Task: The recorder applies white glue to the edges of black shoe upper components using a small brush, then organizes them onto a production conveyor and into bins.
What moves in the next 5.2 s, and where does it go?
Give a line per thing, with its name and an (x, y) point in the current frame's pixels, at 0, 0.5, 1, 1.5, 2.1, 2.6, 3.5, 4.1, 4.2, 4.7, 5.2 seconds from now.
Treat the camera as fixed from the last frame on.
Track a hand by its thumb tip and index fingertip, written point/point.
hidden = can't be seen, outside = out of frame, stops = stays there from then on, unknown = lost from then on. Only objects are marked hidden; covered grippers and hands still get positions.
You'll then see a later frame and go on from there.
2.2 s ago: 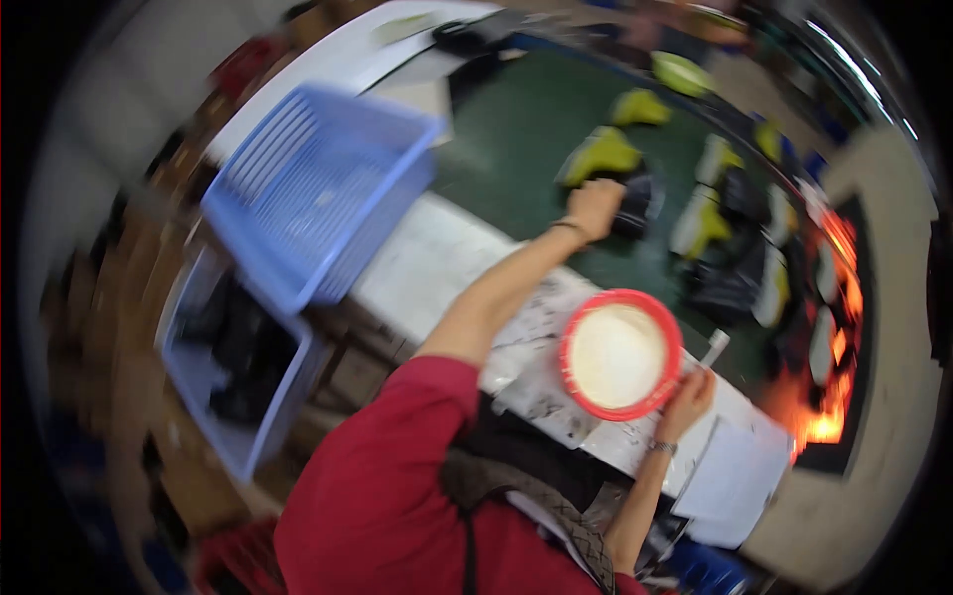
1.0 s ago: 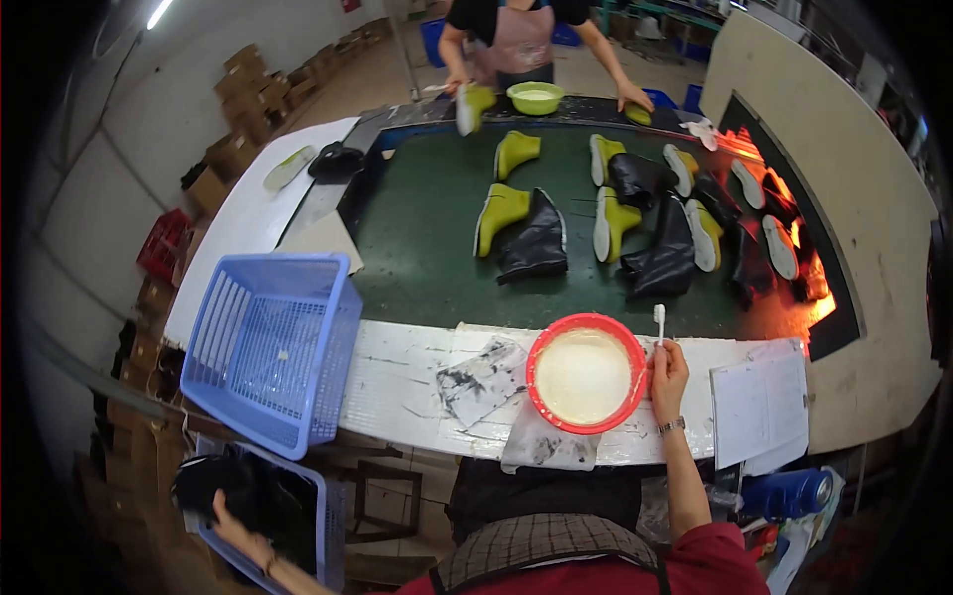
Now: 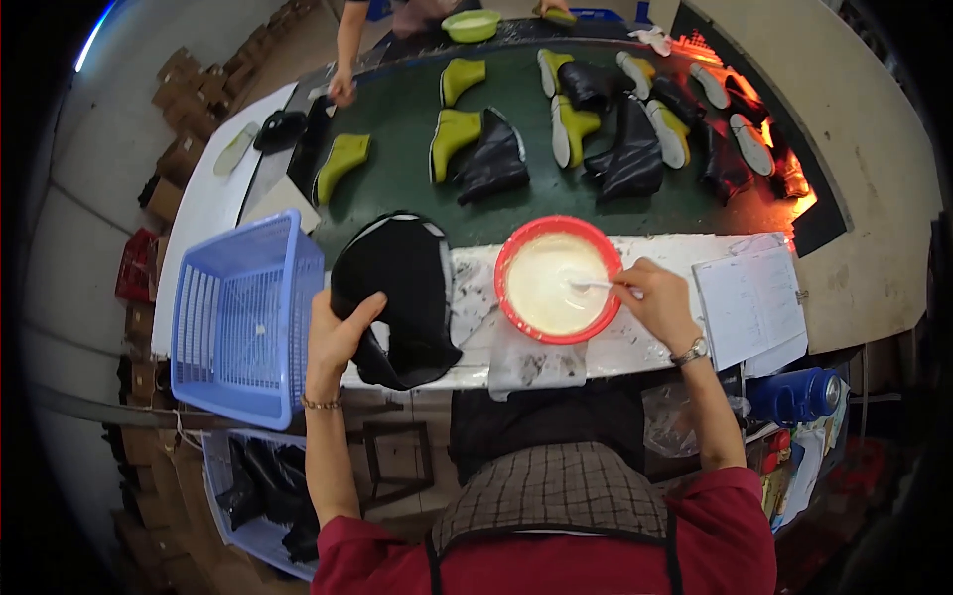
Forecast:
small white glue brush: (599, 284) (550, 266) (544, 273) (571, 253) (595, 277) (567, 266) (536, 341) (592, 281) (590, 284) (566, 284) (542, 278)
black leather boot upper: (396, 297) (461, 343) (454, 342) (397, 301) (384, 294) (480, 292) (460, 219) (445, 304) (448, 319) (464, 342) (531, 370)
left hand: (380, 294)/(379, 288) (444, 329)/(443, 324) (433, 321)/(438, 295) (393, 284)/(372, 260) (393, 352)/(357, 301) (448, 359)/(414, 301) (455, 288)/(419, 267) (404, 343)/(374, 292) (393, 348)/(371, 302) (418, 366)/(421, 315) (462, 408)/(486, 372)
right hand: (617, 288)/(619, 281) (579, 268)/(578, 255) (568, 273)/(566, 262) (597, 259)/(597, 252) (617, 285)/(621, 281) (593, 278)/(591, 266) (566, 344)/(563, 327) (610, 276)/(613, 267) (610, 282)/(613, 274) (587, 285)/(585, 272) (570, 268)/(566, 255)

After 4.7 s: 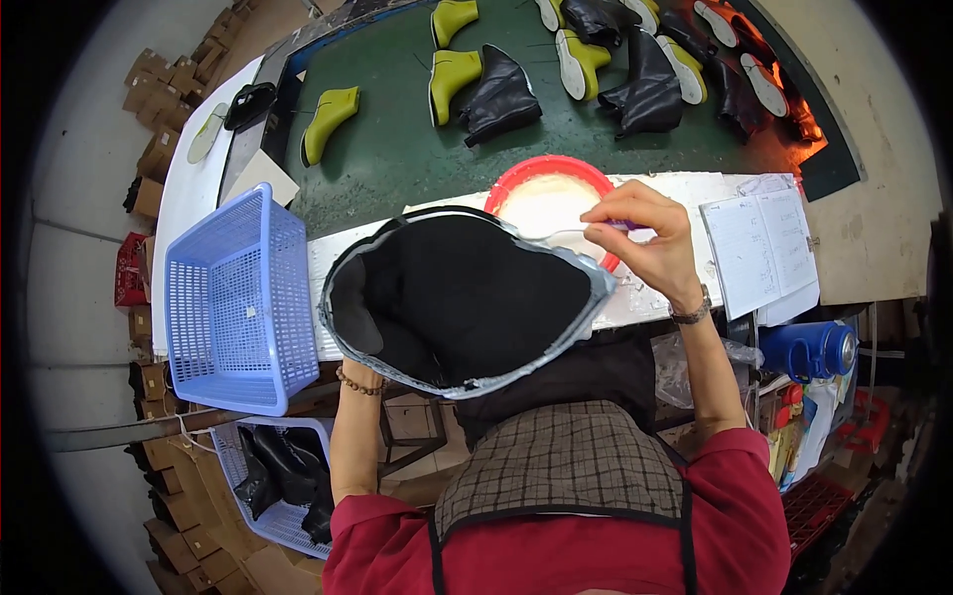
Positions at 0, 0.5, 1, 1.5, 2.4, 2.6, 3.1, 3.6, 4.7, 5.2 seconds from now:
small white glue brush: (569, 232) (541, 227) (604, 124) (639, 153) (639, 141) (640, 142) (640, 146) (620, 158) (533, 229) (538, 237)
black leather boot upper: (459, 302) (535, 329) (458, 244) (455, 24) (488, 16) stops
black leather boot upper: hidden hidden hidden hidden (314, 456) (314, 456) (292, 457) (211, 473) (445, 333) (424, 316)
left hand: (412, 332)/(410, 275) (462, 375)/(486, 333) (431, 317)/(467, 276) (447, 39)/(450, 46) (233, 456)/(219, 452) (352, 478)/(321, 479) (287, 464)/(276, 474) (191, 481)/(172, 473) (461, 304)/(458, 290) (433, 274)/(435, 254)
right hand: (593, 232)/(590, 218) (572, 215)/(567, 200) (615, 146)/(609, 147) (638, 176)/(636, 175) (642, 160)/(636, 160) (644, 161)/(640, 160) (640, 165)/(636, 167) (636, 176)/(631, 169) (565, 225)/(561, 210) (564, 241)/(560, 226)

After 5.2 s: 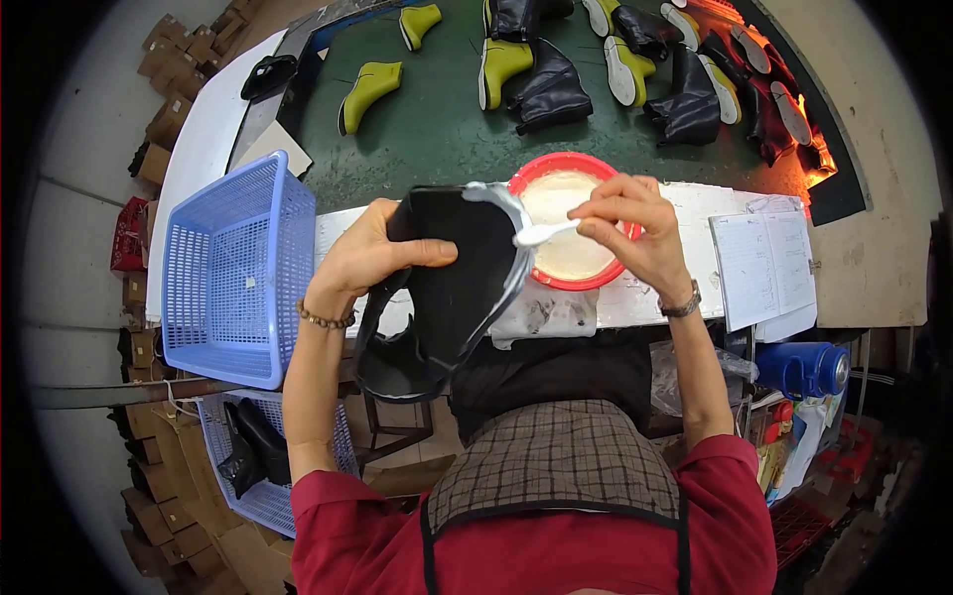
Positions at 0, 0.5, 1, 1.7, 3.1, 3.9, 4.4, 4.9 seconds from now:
small white glue brush: (558, 228) (602, 219) (614, 228) (628, 168) (561, 212) (522, 224) (649, 170) (630, 171)
black leather boot upper: (444, 290) (407, 237) (406, 221) (534, 242) (468, 267) (560, 325) (409, 135) (401, 80)
left hand: (453, 251)/(455, 233) (404, 196)/(387, 188) (400, 275)/(368, 212) (480, 295)/(455, 238) (410, 305)/(398, 303) (484, 347)/(510, 322) (403, 196)/(402, 200) (402, 110)/(405, 113)
right hand: (583, 235)/(581, 219) (623, 219)/(624, 215) (635, 240)/(639, 234) (651, 187)/(651, 175) (600, 218)/(600, 205) (561, 217)/(557, 203) (649, 189)/(640, 194) (628, 195)/(622, 191)

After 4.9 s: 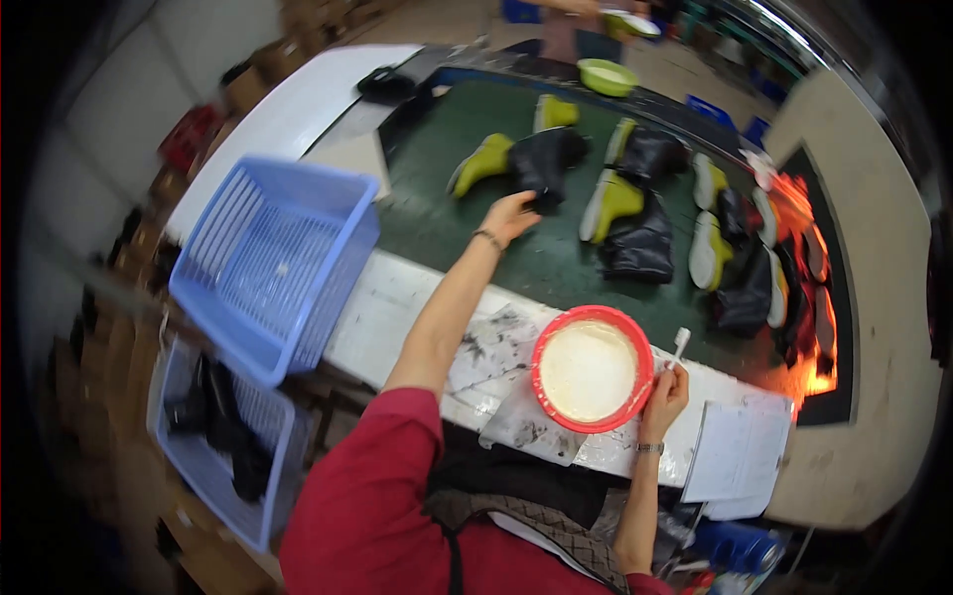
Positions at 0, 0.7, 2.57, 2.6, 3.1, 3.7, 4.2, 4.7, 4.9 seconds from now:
small white glue brush: (677, 351) (700, 358) (703, 361) (702, 360) (695, 363) (640, 390) (647, 385) (607, 381) (600, 381)
black leather boot upper: (545, 164) (611, 170) stops
black leather boot upper: hidden (240, 367) (234, 357) (235, 362) (333, 364) (485, 311) (489, 373) (511, 360) (517, 323)
left hand: (532, 192)/(533, 194) (253, 446)/(242, 410) (228, 387)/(233, 395) (223, 388)/(228, 399) (271, 405)/(237, 354) (494, 340)/(473, 260) (494, 347)/(497, 340) (507, 322)/(508, 322) (508, 295)/(508, 289)
right hand: (665, 369)/(662, 363) (690, 375)/(691, 370) (693, 376)/(693, 370) (696, 377)/(695, 370) (685, 380)/(685, 373) (652, 403)/(658, 398) (662, 396)/(670, 384) (624, 394)/(632, 383) (618, 396)/(624, 385)

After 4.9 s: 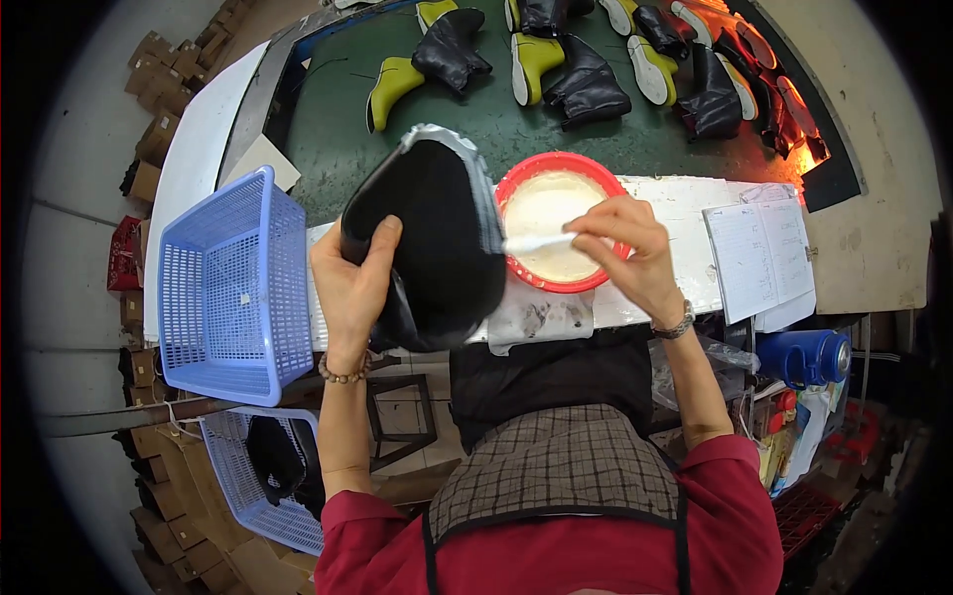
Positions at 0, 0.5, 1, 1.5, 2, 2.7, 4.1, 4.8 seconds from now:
small white glue brush: (548, 241) (608, 229) (568, 223) (579, 232) (563, 254) (586, 228) (633, 174) (646, 166)
black leather boot upper: (427, 241) (414, 235) (469, 215) (478, 176) (477, 171) (434, 275) (428, 144) (448, 139)
black leather boot upper: (311, 487) (311, 487) (311, 487) (311, 487) (311, 487) (311, 487) (311, 487) (313, 462)
left hand: (393, 223)/(391, 217) (408, 300)/(372, 232) (427, 287)/(402, 230) (452, 255)/(388, 212) (441, 226)/(424, 188) (374, 304)/(369, 279) (408, 190)/(401, 157) (323, 474)/(298, 467)
right hand: (578, 244)/(576, 229) (630, 235)/(633, 226) (598, 231)/(600, 219) (607, 244)/(608, 223) (597, 267)/(595, 254) (607, 235)/(611, 222) (637, 196)/(633, 196) (652, 189)/(646, 188)

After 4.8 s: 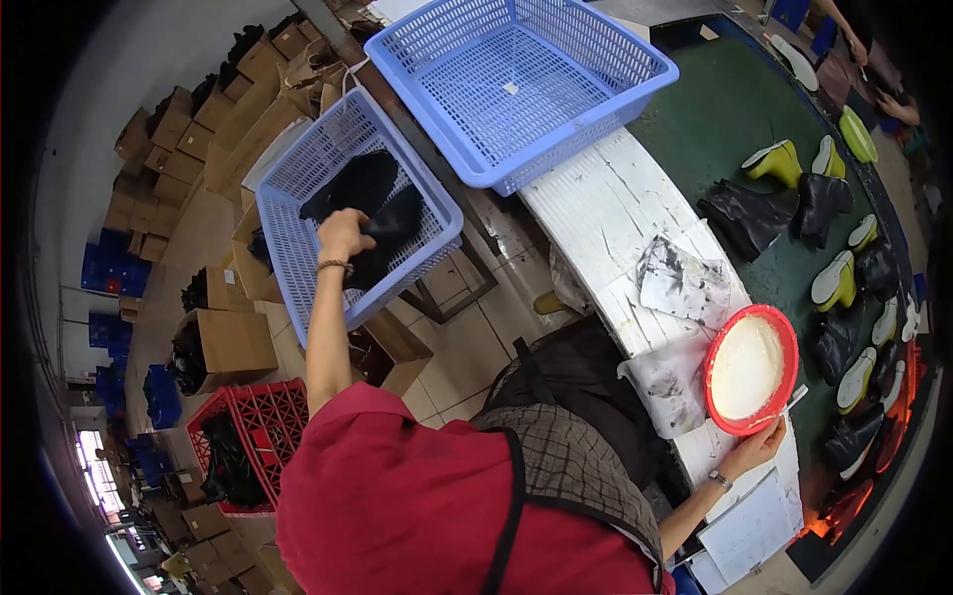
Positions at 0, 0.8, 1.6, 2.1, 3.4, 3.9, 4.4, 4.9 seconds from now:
small white glue brush: (791, 403) (759, 399) (772, 371) (772, 380) (760, 417) (813, 362) (762, 390) (741, 386)
black leather boot upper: (384, 235) (670, 248) (701, 354) (695, 349) (716, 227) (737, 350) (796, 302) (815, 296)
left hand: (372, 249)/(362, 219) (650, 245)/(658, 198) (704, 288)/(713, 283) (697, 277)/(716, 270) (642, 248)/(676, 185) (656, 364)/(731, 321) (713, 330)/(757, 268) (743, 298)/(789, 282)
right hand: (776, 418)/(773, 411) (768, 421)/(771, 417) (780, 396)/(791, 389) (777, 397)/(787, 391) (758, 442)/(762, 441) (810, 390)/(816, 386) (762, 413)/(777, 407) (741, 416)/(749, 407)

